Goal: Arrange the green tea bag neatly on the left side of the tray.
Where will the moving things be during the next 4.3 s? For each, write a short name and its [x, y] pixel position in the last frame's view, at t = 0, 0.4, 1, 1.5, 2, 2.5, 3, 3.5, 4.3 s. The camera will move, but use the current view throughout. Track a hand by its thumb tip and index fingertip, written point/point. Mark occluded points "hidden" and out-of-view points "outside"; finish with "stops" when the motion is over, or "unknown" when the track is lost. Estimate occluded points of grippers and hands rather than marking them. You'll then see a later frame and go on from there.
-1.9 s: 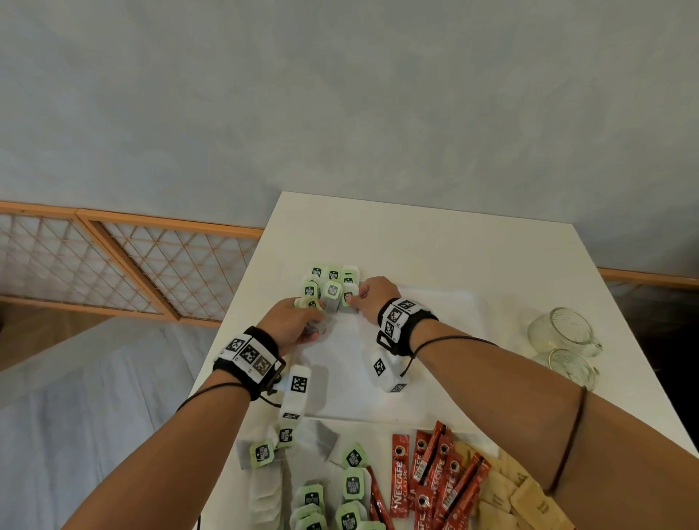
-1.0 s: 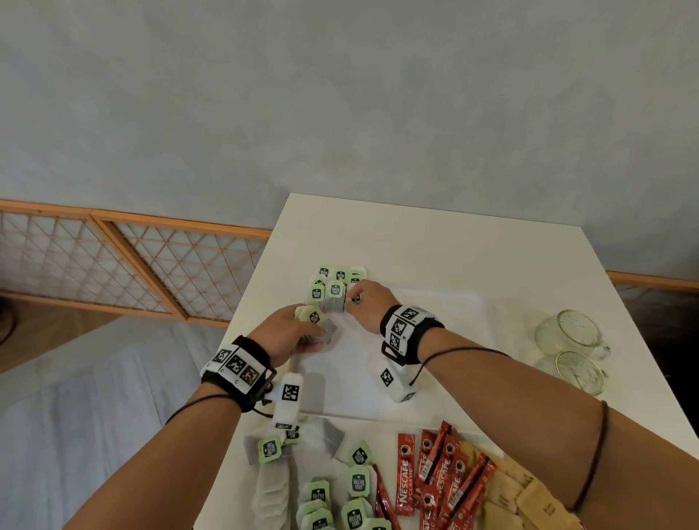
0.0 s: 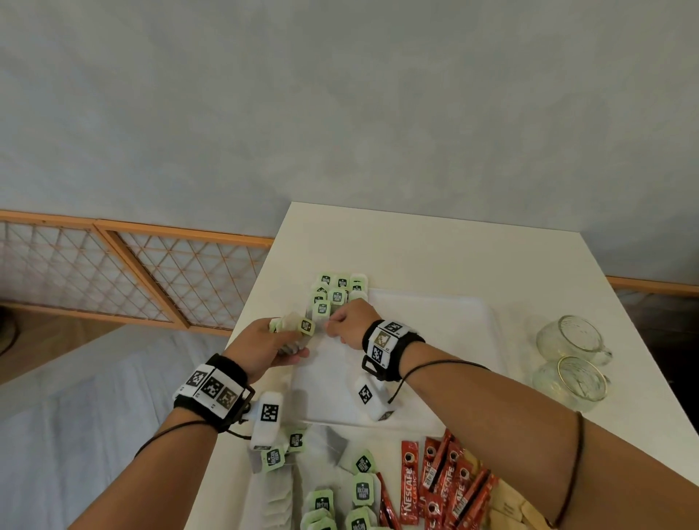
green tea bag: [306, 327] [306, 329] [326, 342] [329, 333] [337, 320] [336, 312] stops
green tea bag: hidden hidden hidden hidden hidden [304, 324] [309, 329] [344, 323] [357, 310]
left hand: [300, 335]/[305, 332] [302, 334]/[299, 337] [315, 340]/[314, 342] [327, 342]/[329, 338] [319, 336]/[320, 336] [313, 332]/[314, 328] [319, 345]/[319, 333] [330, 343]/[328, 335] [313, 339]/[316, 335]
right hand: [328, 327]/[332, 335] [318, 320]/[331, 334] [336, 343]/[332, 347] [336, 340]/[338, 329] [338, 327]/[351, 337] [338, 318]/[347, 329] [326, 316]/[334, 324] [350, 332]/[359, 338] [347, 316]/[348, 310]

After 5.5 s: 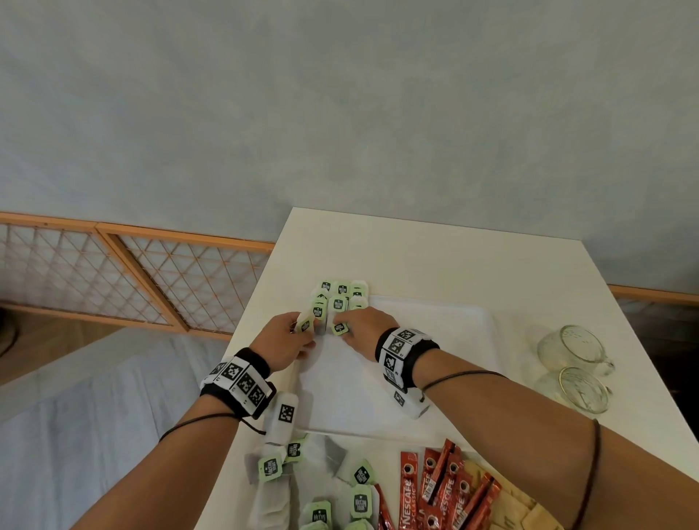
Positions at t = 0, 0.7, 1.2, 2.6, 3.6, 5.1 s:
green tea bag: [305, 325] [306, 324] [320, 326] [315, 325] stops
green tea bag: hidden hidden hidden [299, 347] [332, 349] [335, 331]
left hand: [308, 333]/[313, 330] [310, 333]/[315, 327] [323, 342]/[333, 333] [289, 345]/[303, 347] [333, 357]/[346, 349] [344, 518]/[333, 484]
right hand: [343, 332]/[334, 323] [347, 331]/[349, 306] [354, 326]/[355, 320] [309, 332]/[331, 341] [332, 349]/[342, 353] [349, 475]/[355, 453]

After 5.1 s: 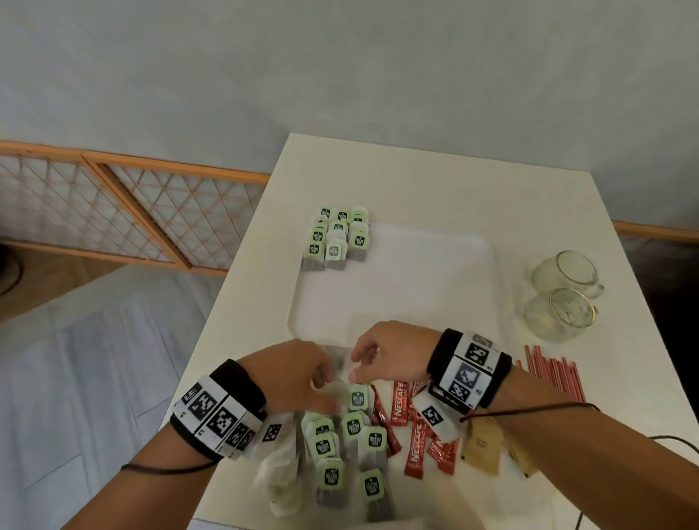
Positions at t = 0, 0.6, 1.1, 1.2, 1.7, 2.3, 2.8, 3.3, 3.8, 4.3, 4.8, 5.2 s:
green tea bag: [356, 426] [358, 429] [380, 373] [387, 364] [363, 321] [367, 299] [363, 282] [360, 251] [358, 238] stops
green tea bag: [358, 399] [361, 411] [392, 357] [398, 345] [370, 307] [378, 289] [348, 274] [322, 263] [310, 252] [314, 254] [325, 248] [311, 261]
green tea bag: [323, 446] [325, 447] [342, 379] [346, 368] [346, 322] [344, 299] [325, 287] hidden hidden hidden hidden hidden
left hand: [343, 407]/[334, 383] [332, 435]/[326, 429] [347, 361]/[352, 370] [347, 350]/[341, 360] [360, 308]/[373, 314] [364, 311]/[373, 309] [353, 286]/[353, 288] [321, 277]/[327, 279] [307, 266]/[313, 266] [307, 269]/[316, 269] [317, 282]/[317, 275] [301, 299]/[299, 283]
right hand: [347, 375]/[353, 361] [357, 428]/[380, 415] [384, 372]/[387, 369] [392, 361]/[395, 359] [366, 321]/[368, 322] [371, 301]/[372, 284] [363, 295]/[370, 307] [366, 260]/[375, 275] [352, 245]/[361, 241] [336, 252]/[329, 251] [330, 254]/[339, 268] [320, 265]/[324, 276]

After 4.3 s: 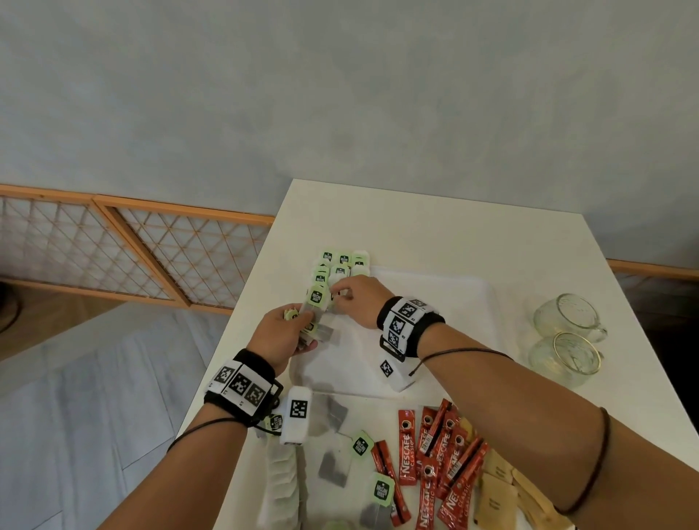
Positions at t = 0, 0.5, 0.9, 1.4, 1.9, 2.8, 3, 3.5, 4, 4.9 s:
green tea bag: hidden [297, 323] [287, 326] [285, 321] [329, 335] [335, 306] stops
green tea bag: hidden hidden hidden hidden hidden [300, 313] [300, 313] [306, 317] [346, 325] [360, 308]
left hand: [310, 315]/[318, 314] [320, 328]/[319, 320] [303, 345]/[301, 329] [307, 329]/[301, 327] [333, 330]/[325, 328] [310, 332]/[316, 325] [306, 334]/[317, 322] [314, 339]/[319, 316] [352, 337]/[346, 323] [326, 338]/[334, 318]
right hand: [338, 296]/[331, 295] [332, 299]/[342, 313] [322, 309]/[326, 320] [322, 302]/[335, 322] [337, 345]/[345, 358] [342, 310]/[355, 326] [360, 304]/[374, 320] [364, 305]/[373, 301] [351, 338]/[350, 346] [360, 319]/[368, 330]

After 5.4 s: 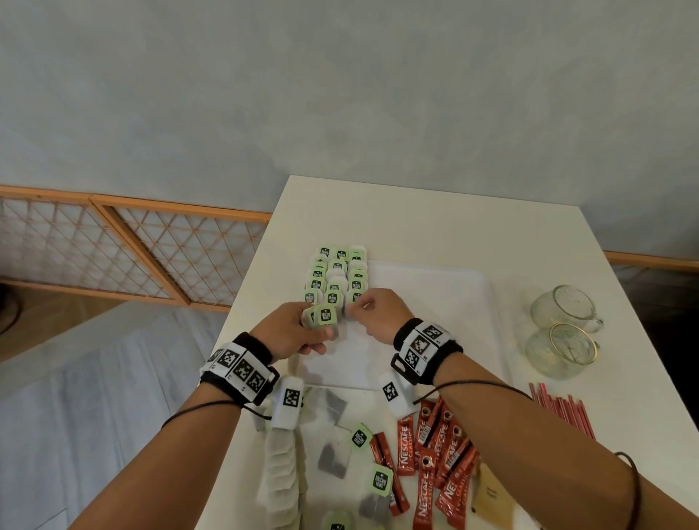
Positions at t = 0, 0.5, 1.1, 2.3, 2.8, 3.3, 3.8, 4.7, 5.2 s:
green tea bag: [325, 316] [337, 304] [311, 312] stops
green tea bag: [310, 318] [296, 313] [296, 320] [330, 318] stops
green tea bag: [335, 408] [335, 408] [335, 408] [335, 408] [335, 408] [340, 415] [352, 415] [354, 379] [357, 355]
bunch of green tea bags: hidden hidden hidden hidden [276, 408] [285, 429] [301, 415] [323, 391] [336, 371]
left hand: [336, 331]/[334, 323] [310, 315]/[311, 324] [298, 330]/[294, 328] [314, 351]/[303, 357] [298, 421]/[295, 385] [297, 475]/[307, 410] [311, 415]/[316, 407] [330, 379]/[321, 391] [343, 355]/[344, 358]
right hand: [347, 305]/[355, 313] [348, 317]/[354, 333] [313, 318]/[325, 335] [334, 323]/[345, 335] [321, 420]/[320, 401] [325, 449]/[330, 404] [341, 428]/[357, 410] [357, 395]/[378, 402] [360, 367]/[374, 374]

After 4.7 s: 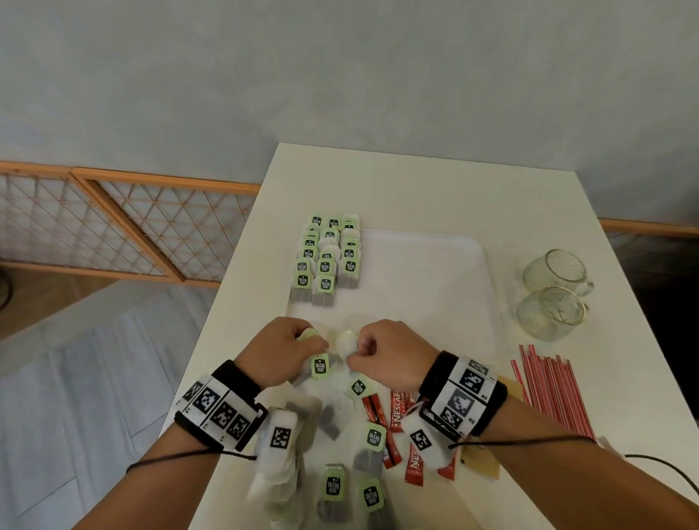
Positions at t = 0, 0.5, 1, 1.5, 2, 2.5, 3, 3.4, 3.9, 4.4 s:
green tea bag: [347, 343] [350, 319] [348, 309] [343, 308] [348, 308] [351, 304] [341, 307] [348, 282] [347, 277] [347, 276]
bunch of green tea bags: [317, 355] [329, 335] [326, 324] [322, 316] [321, 312] [323, 322] [316, 326] [314, 314] stops
left hand: [324, 344]/[315, 355] [336, 320]/[337, 323] [343, 306]/[346, 318] [340, 296]/[336, 305] [338, 298]/[339, 305] [339, 312]/[337, 317] [329, 320]/[329, 324] [321, 307]/[323, 307] [322, 306]/[321, 306] [331, 296]/[324, 302]
right hand: [350, 359]/[371, 364] [353, 331]/[367, 337] [343, 338]/[341, 333] [343, 333]/[335, 326] [353, 304]/[349, 308] [357, 302]/[357, 309] [346, 314]/[352, 326] [354, 292]/[370, 304] [349, 285]/[359, 292] [326, 325]/[329, 328]

